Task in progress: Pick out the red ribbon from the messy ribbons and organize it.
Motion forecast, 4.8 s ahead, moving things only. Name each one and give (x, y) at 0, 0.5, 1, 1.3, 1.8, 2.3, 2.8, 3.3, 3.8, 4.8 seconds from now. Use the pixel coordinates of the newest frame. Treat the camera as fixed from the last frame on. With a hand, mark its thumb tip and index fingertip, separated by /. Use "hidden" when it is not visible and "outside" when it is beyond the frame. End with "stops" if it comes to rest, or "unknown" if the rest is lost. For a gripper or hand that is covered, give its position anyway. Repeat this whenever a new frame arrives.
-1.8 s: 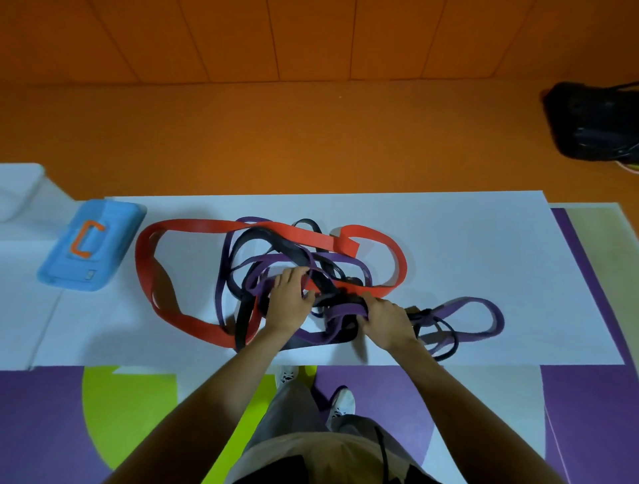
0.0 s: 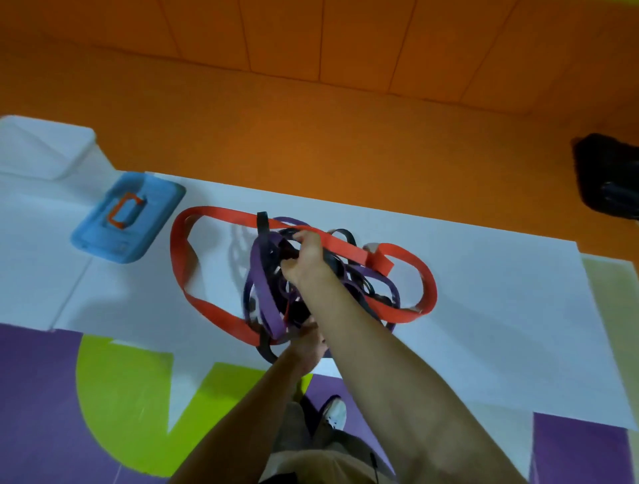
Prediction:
purple ribbon: hidden (304, 294) (306, 294) (316, 301) (315, 297) (312, 294) (328, 301) (337, 320) (321, 311) (313, 297)
black ribbon: hidden (296, 277) (319, 281) (319, 307) (326, 311) (309, 298) (317, 285) (320, 290) (304, 297) (301, 273)

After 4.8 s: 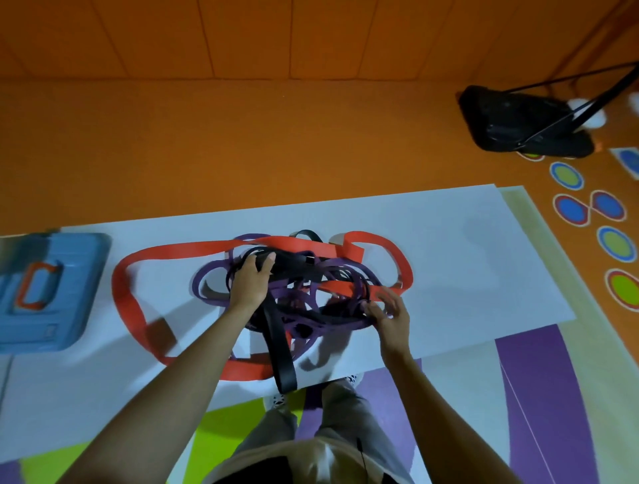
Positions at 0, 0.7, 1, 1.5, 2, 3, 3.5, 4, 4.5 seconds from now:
purple ribbon: (305, 309) (296, 316) (285, 304) (279, 302) (299, 298) (325, 293) (329, 293) (352, 284) (349, 289)
black ribbon: (285, 289) (277, 294) (269, 302) (260, 304) (276, 316) (297, 304) (297, 308) (320, 303) (358, 303)
left hand: (273, 250)/(265, 264) (272, 257)/(263, 265) (268, 256)/(261, 265) (244, 247)/(239, 257) (236, 236)/(238, 255) (269, 251)/(265, 262) (271, 245)/(268, 253) (271, 234)/(261, 242) (271, 231)/(259, 234)
right hand: (370, 305)/(377, 294) (322, 313)/(336, 267) (299, 333)/(306, 272) (295, 348)/(309, 315) (339, 301)/(333, 290) (338, 320)/(330, 284) (365, 330)/(359, 297) (422, 283)/(429, 267) (446, 278)/(469, 268)

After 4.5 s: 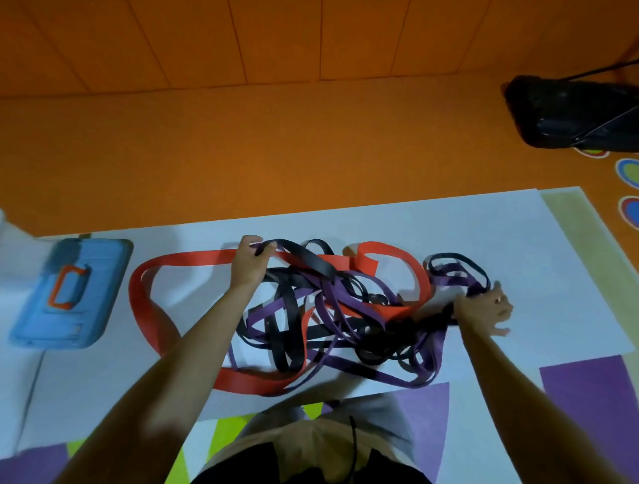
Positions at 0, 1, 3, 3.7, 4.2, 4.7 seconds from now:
red ribbon: (288, 258) (279, 351) (281, 319) (291, 256) (284, 250) (289, 263)
purple ribbon: (349, 309) (355, 307) (314, 300) stops
black ribbon: (349, 329) (318, 316) stops
left hand: (275, 242)/(264, 245) (255, 361)/(249, 357) unknown
right hand: (467, 297)/(496, 287) (386, 311)/(377, 311) (286, 306)/(290, 309) (384, 279)/(400, 258) (355, 262)/(360, 237) (357, 252)/(360, 248)

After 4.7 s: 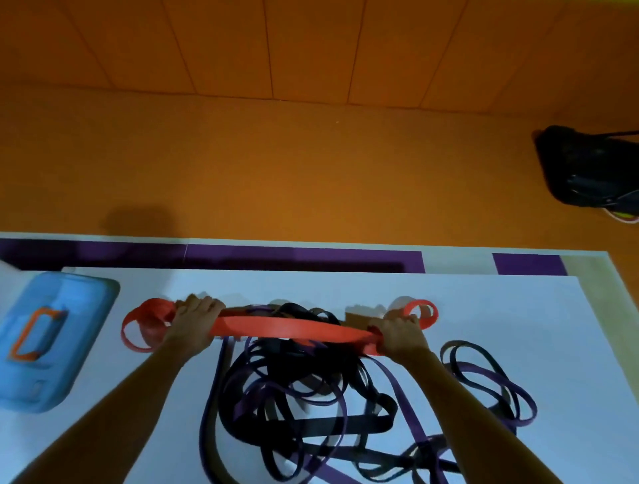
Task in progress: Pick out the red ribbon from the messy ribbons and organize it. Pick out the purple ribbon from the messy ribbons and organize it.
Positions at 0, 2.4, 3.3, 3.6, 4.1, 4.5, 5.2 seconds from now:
red ribbon: (290, 327) (165, 392) (125, 387) stops
purple ribbon: (305, 397) (305, 397) (303, 394) (309, 388) (328, 409) (329, 408) (292, 397)
black ribbon: (319, 399) (319, 399) (319, 399) (319, 399) (332, 429) (328, 433) (320, 408)
right hand: (369, 338)/(373, 330) (158, 381)/(150, 388) (333, 427)/(330, 401) (330, 417)/(331, 389) (351, 438)/(348, 435) (364, 375)/(369, 373) (346, 418)/(338, 416)

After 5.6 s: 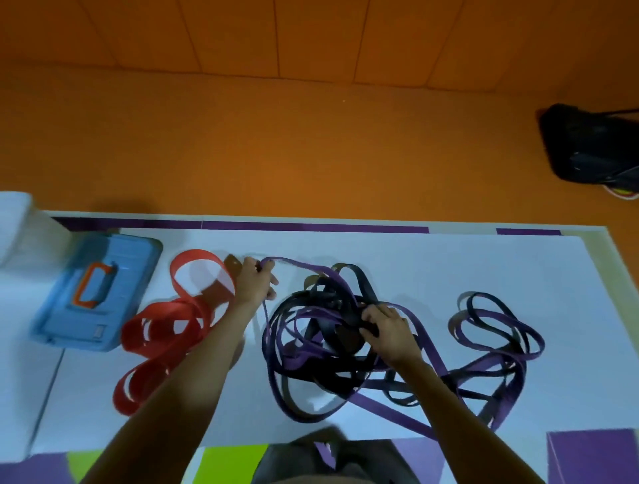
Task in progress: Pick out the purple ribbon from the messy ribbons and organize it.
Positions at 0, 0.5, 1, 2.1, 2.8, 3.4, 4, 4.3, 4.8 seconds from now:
purple ribbon: (319, 329) (326, 338) (334, 342) (338, 324) (329, 325) (310, 334) (326, 334) (343, 334) (343, 335)
black ribbon: (344, 339) (357, 349) (360, 362) (366, 354) (338, 366) (309, 377) (299, 389) stops
left hand: (270, 263)/(265, 269) (319, 319)/(305, 308) (318, 328)/(309, 320) (332, 293)/(342, 302) (305, 331)/(312, 328) (295, 350)/(297, 320) (292, 344)/(286, 315) (281, 343)/(281, 318) (289, 328)/(282, 313)
right hand: (360, 330)/(364, 324) (411, 318)/(404, 315) (382, 334)/(394, 349) (327, 347)/(310, 325) (349, 350)/(367, 326) (333, 330)/(339, 330) (343, 312)/(353, 322) (385, 265)/(382, 274) (417, 248)/(399, 258)

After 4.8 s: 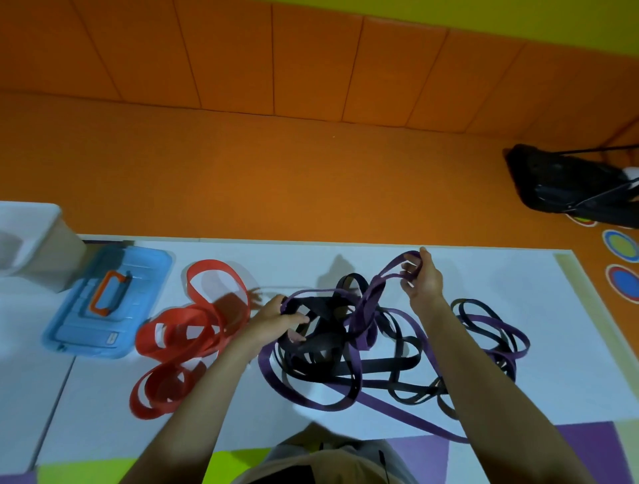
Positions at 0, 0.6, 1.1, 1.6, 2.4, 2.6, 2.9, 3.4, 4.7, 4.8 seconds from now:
purple ribbon: (361, 319) (347, 312) (341, 309) (334, 304) (380, 322) (376, 327) (367, 330) (368, 288) (367, 254) (366, 256)
left hand: (308, 321)/(300, 310) (299, 311)/(295, 309) (301, 319)/(294, 312) (303, 339)/(296, 315) (282, 322)/(278, 313) (277, 320)/(275, 315) (285, 291)/(281, 291) (372, 339)/(372, 295) (402, 184)/(409, 198) (400, 182)/(408, 195)
right hand: (417, 251)/(402, 260) (347, 313)/(349, 306) (299, 323)/(323, 309) (346, 279)/(348, 282) (427, 260)/(412, 271) (422, 274)/(407, 288) (424, 284)/(406, 291) (409, 246)/(390, 254) (331, 299)/(338, 303) (340, 296)/(345, 306)

